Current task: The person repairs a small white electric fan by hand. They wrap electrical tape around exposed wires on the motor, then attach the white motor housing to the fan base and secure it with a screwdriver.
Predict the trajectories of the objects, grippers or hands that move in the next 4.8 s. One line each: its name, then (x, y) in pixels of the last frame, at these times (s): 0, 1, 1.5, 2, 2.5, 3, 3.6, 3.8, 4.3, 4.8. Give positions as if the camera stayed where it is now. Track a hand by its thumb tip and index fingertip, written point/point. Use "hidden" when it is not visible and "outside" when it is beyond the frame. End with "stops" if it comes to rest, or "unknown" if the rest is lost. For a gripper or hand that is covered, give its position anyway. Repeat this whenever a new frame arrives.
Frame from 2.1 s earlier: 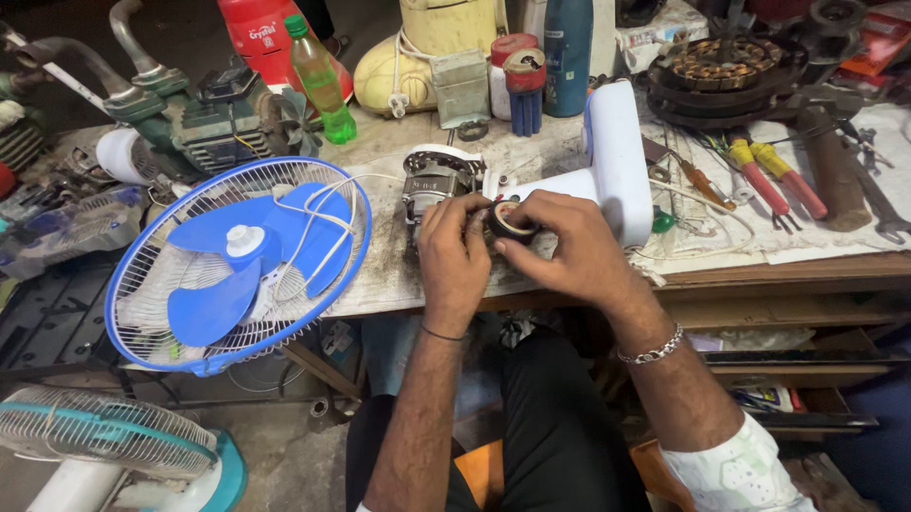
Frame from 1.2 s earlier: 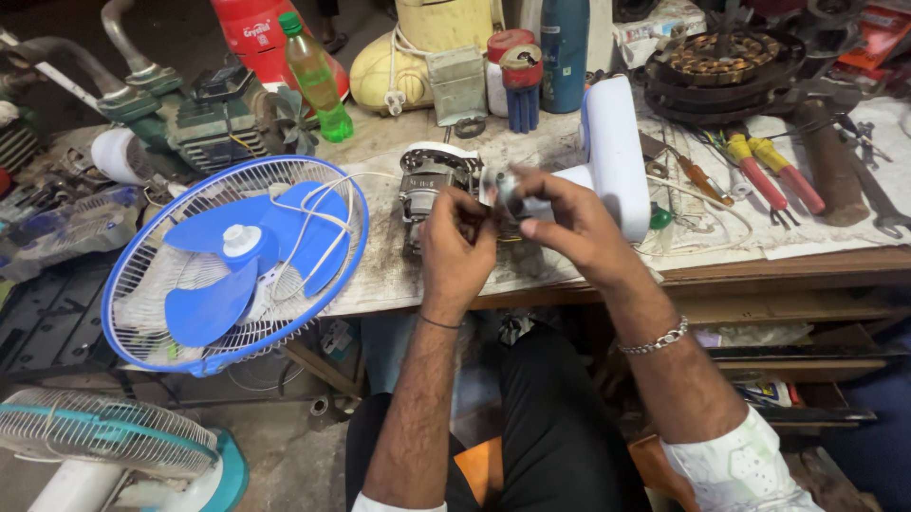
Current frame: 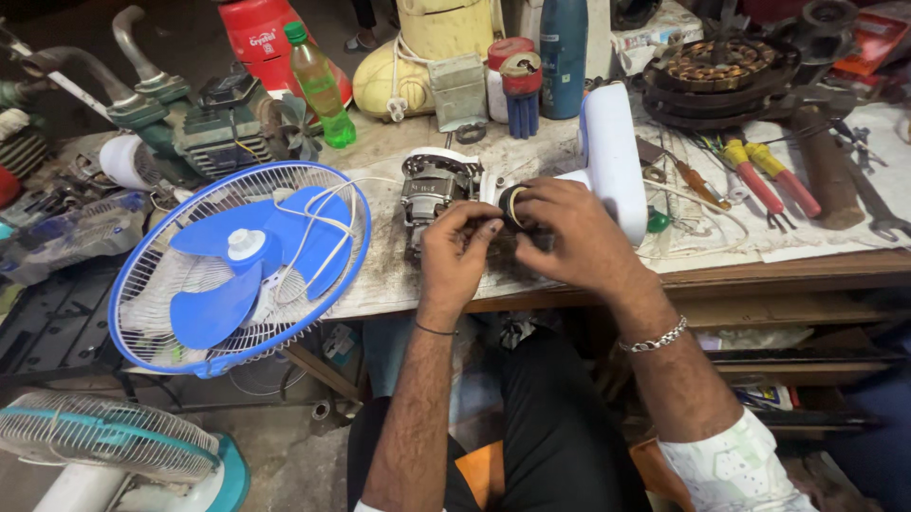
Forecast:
roll of black electrical tape: (517, 208) (507, 218) (498, 205) (505, 228) (512, 200) (507, 217) (507, 201) (480, 196) (511, 218) (505, 192)
left hand: (498, 224)/(499, 213) (483, 228)/(486, 206) (488, 231)/(487, 218) (479, 222)/(480, 198) (489, 230)/(493, 216) (483, 220)/(483, 201) (489, 234)/(495, 220) (494, 229)/(467, 209) (493, 224)/(494, 209) (500, 233)/(495, 216)
right hand: (519, 245)/(523, 211) (509, 251)/(505, 219) (509, 249)/(499, 202) (503, 254)/(521, 232) (509, 234)/(506, 195) (507, 241)/(518, 223) (512, 236)/(507, 203) (510, 245)/(480, 198) (516, 240)/(517, 220) (521, 229)/(506, 185)

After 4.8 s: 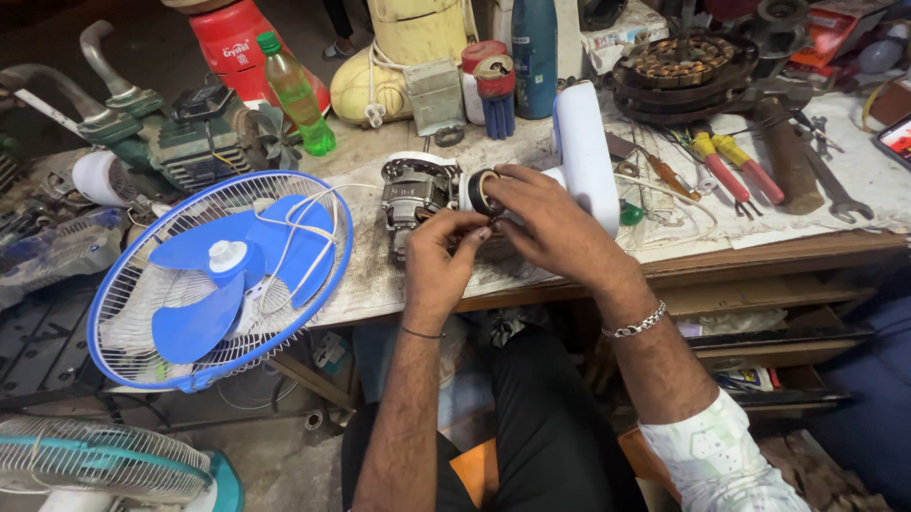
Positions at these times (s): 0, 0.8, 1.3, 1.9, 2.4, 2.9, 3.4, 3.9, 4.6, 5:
roll of black electrical tape: (484, 192) (495, 213) (483, 185) (490, 219) (494, 207) (484, 218) (509, 198) (504, 201) (495, 192) (499, 195)
left hand: (482, 233)/(476, 216) (478, 223)/(477, 213) (484, 228)/(481, 217) (475, 221)/(478, 205) (478, 218)/(478, 204) (464, 214)/(463, 215) (459, 214)/(457, 206) (465, 227)/(461, 208) (457, 228)/(442, 207) (461, 231)/(439, 204)
right hand: (502, 228)/(485, 185) (493, 241)/(496, 216) (494, 230)/(488, 171) (493, 236)/(503, 222) (480, 214)/(496, 224) (452, 225)/(475, 221) (474, 211)/(485, 209) (476, 215)/(484, 210) (475, 220)/(483, 207) (467, 229)/(485, 207)

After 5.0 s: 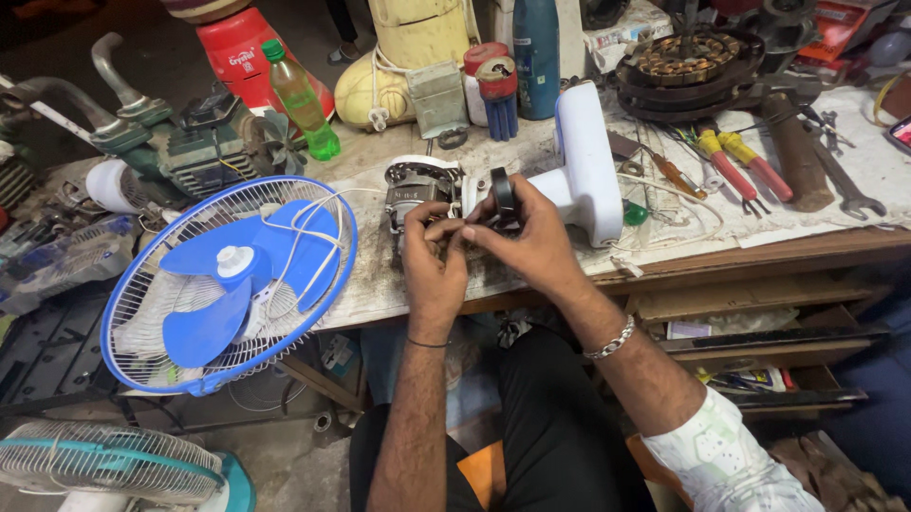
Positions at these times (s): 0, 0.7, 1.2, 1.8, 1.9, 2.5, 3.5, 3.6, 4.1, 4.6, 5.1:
roll of black electrical tape: (503, 196) (498, 195) (505, 184) (500, 185) (499, 187) (511, 185) (454, 255) (455, 255) (457, 259) (456, 260) (463, 264)
left hand: (465, 233)/(443, 207) (467, 235)/(449, 206) (437, 222)/(416, 200) (436, 227)/(417, 210) (441, 232)/(430, 216) (473, 243)/(451, 214) (436, 196)/(442, 190) (437, 197)/(442, 190) (439, 195)/(440, 188) (439, 198)/(441, 191) (451, 202)/(451, 192)
right hand: (471, 231)/(488, 208) (482, 220)/(494, 204) (495, 220)/(499, 183) (482, 231)/(486, 193) (481, 228)/(486, 190) (487, 208)/(499, 190) (461, 270)/(459, 265) (467, 270)/(468, 235) (478, 254)/(482, 239) (476, 268)/(477, 251) (481, 266)/(485, 246)

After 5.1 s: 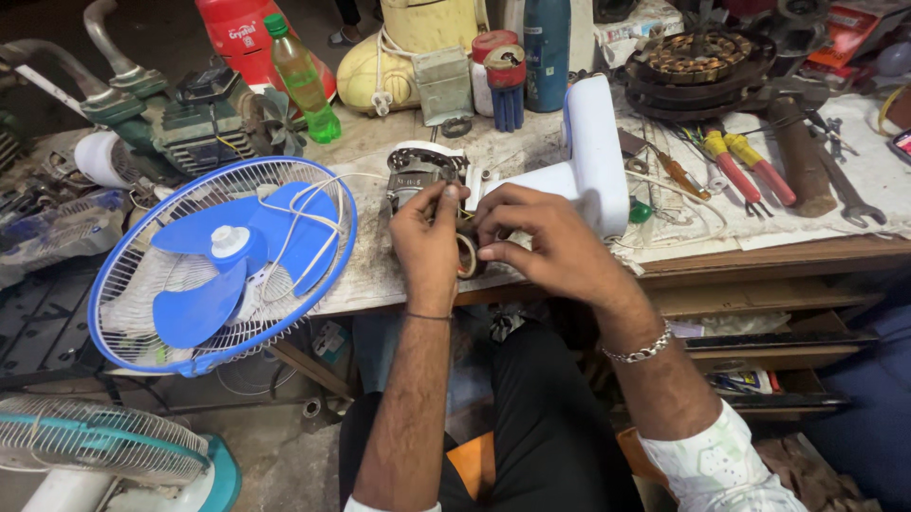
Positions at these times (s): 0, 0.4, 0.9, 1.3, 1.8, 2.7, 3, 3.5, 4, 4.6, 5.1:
roll of black electrical tape: (464, 255) (492, 227) (492, 229) (488, 219) (478, 191) (494, 204) (477, 191) (490, 202) (480, 218) (487, 186) (494, 211)
left hand: (454, 191)/(454, 182) (471, 205)/(470, 197) (474, 218)/(476, 208) (487, 231)/(473, 201) (468, 222)/(468, 205) (465, 222)/(468, 211) (464, 224)/(466, 216) (467, 220)/(470, 210) (458, 217)/(456, 194) (476, 224)/(481, 212) (471, 217)/(472, 201)
right hand: (482, 257)/(488, 237) (506, 217)/(492, 202) (502, 214)/(493, 203) (502, 215)/(488, 199) (484, 205)/(484, 198) (494, 237)/(492, 164) (515, 229)/(505, 155) (502, 242)/(491, 210) (489, 237)/(487, 221) (503, 239)/(485, 181) (494, 236)/(497, 215)

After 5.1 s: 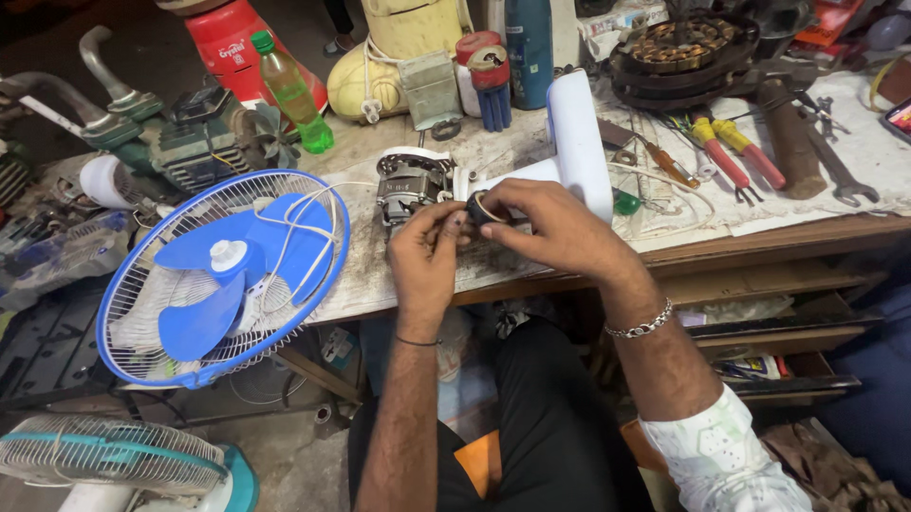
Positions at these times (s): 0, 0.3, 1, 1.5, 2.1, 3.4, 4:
roll of black electrical tape: (484, 210) (485, 206) (482, 231) (480, 200) (481, 191) (465, 186) (490, 205)
left hand: (462, 218)/(462, 202) (464, 225)/(468, 215) (455, 220)/(419, 207) (465, 223)/(461, 214) (460, 230)/(469, 214) (460, 224)/(441, 202) (466, 222)/(466, 211)
right hand: (485, 235)/(487, 214) (485, 237)/(481, 208) (483, 226)/(500, 237) (487, 233)/(488, 212) (500, 220)/(481, 200) (486, 232)/(467, 181) (499, 239)/(480, 201)

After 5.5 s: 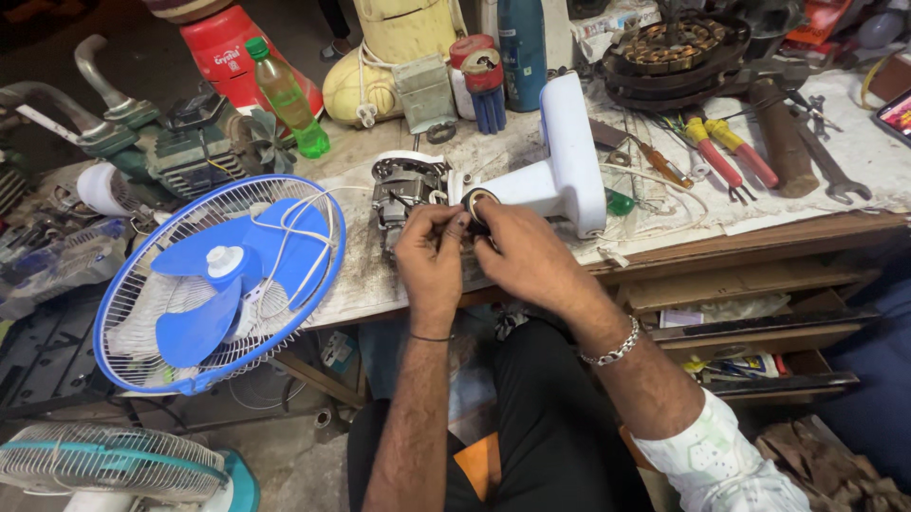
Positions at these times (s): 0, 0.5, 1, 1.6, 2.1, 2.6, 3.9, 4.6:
roll of black electrical tape: (480, 208) (477, 208) (475, 215) (500, 193) (516, 184) (498, 194) (481, 186) (471, 198)
left hand: (463, 214)/(460, 210) (463, 218)/(459, 210) (451, 206)/(447, 217) (445, 208)/(447, 206) (444, 216)/(438, 189) (451, 222)/(450, 218) (453, 222)/(454, 215) (444, 234)/(447, 211)
right hand: (480, 240)/(486, 222) (445, 223)/(477, 236) (435, 228)/(469, 230) (468, 207)/(474, 202) (479, 200)/(488, 194) (469, 210)/(477, 205) (466, 222)/(466, 205) (486, 224)/(471, 203)

